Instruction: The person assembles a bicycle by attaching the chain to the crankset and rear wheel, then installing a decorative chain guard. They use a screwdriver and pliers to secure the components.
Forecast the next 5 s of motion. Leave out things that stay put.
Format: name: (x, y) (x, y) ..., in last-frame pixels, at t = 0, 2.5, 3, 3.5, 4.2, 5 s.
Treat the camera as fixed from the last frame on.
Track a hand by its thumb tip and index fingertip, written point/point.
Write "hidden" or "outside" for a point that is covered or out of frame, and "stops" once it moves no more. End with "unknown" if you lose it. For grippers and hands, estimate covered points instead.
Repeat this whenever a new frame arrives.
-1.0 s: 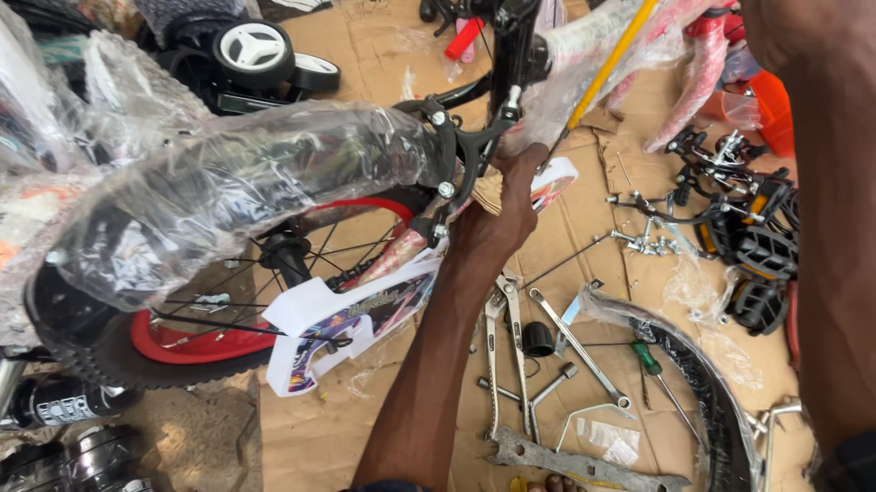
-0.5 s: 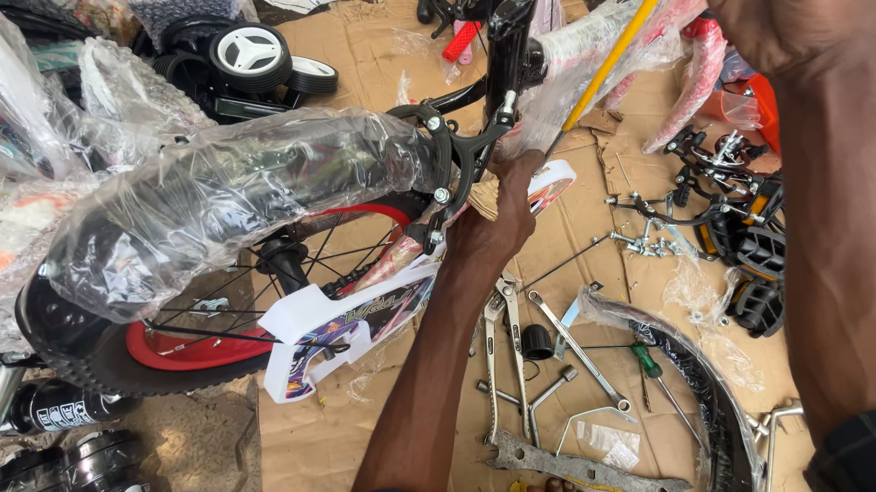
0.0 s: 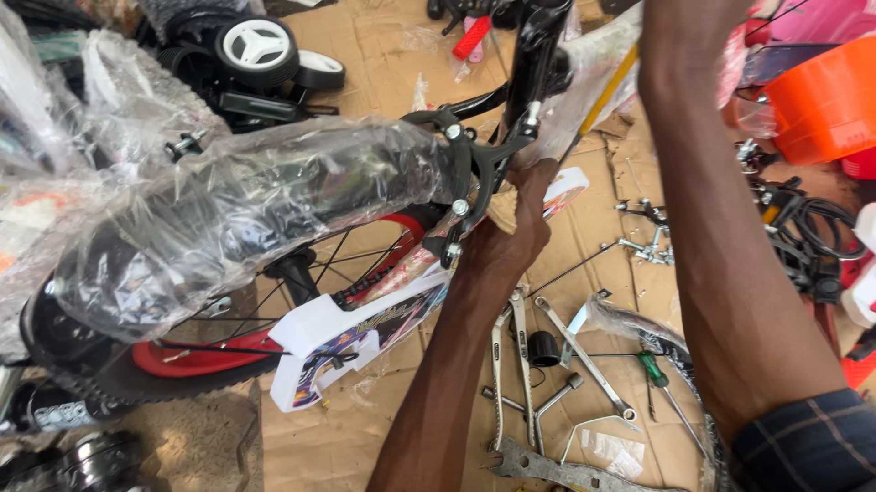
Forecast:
yellow-shaft screwdriver with green handle: (612, 85) hidden (616, 71) (601, 95) (644, 78) (625, 65)
child's bicycle with red rim and printed chain guard: (418, 253) (420, 251) (423, 256) (425, 261) (426, 271) (428, 259)
left hand: (530, 198)/(551, 163) (540, 185)/(540, 169) (537, 200)/(548, 173) (530, 195)/(544, 172) (532, 201)/(533, 189) (535, 196)/(548, 171)

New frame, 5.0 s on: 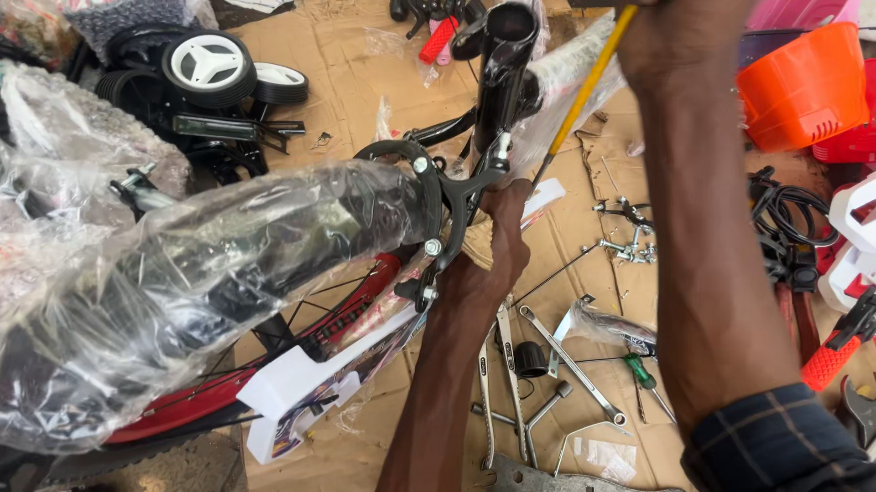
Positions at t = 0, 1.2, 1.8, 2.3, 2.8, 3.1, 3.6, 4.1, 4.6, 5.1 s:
yellow-shaft screwdriver with green handle: (598, 68) (611, 233) (684, 215) (681, 184) (595, 179) (637, 238) (652, 330) (680, 377) (638, 355) (621, 342)
child's bicycle with red rim and printed chain guard: (404, 290) (412, 237) (452, 264) (421, 251) (379, 227) (378, 227) (395, 233) stops
left hand: (512, 216)/(524, 190) (436, 253)/(384, 287) (459, 285)/(432, 325) (423, 235)/(391, 280) (371, 200)/(336, 237) (357, 191)/(325, 213) (552, 262)/(481, 185) (555, 271)/(539, 177) (568, 264)/(534, 181) (568, 258)/(533, 179)
right hand: (659, 2)/(682, 8) (579, 128)/(572, 140) (573, 135)/(587, 157) (561, 131)/(556, 142) (504, 112)/(508, 117) (659, 168)/(658, 179) (708, 403)/(678, 360) (689, 418)/(688, 395) (659, 416)/(662, 364) (650, 411)/(654, 362)

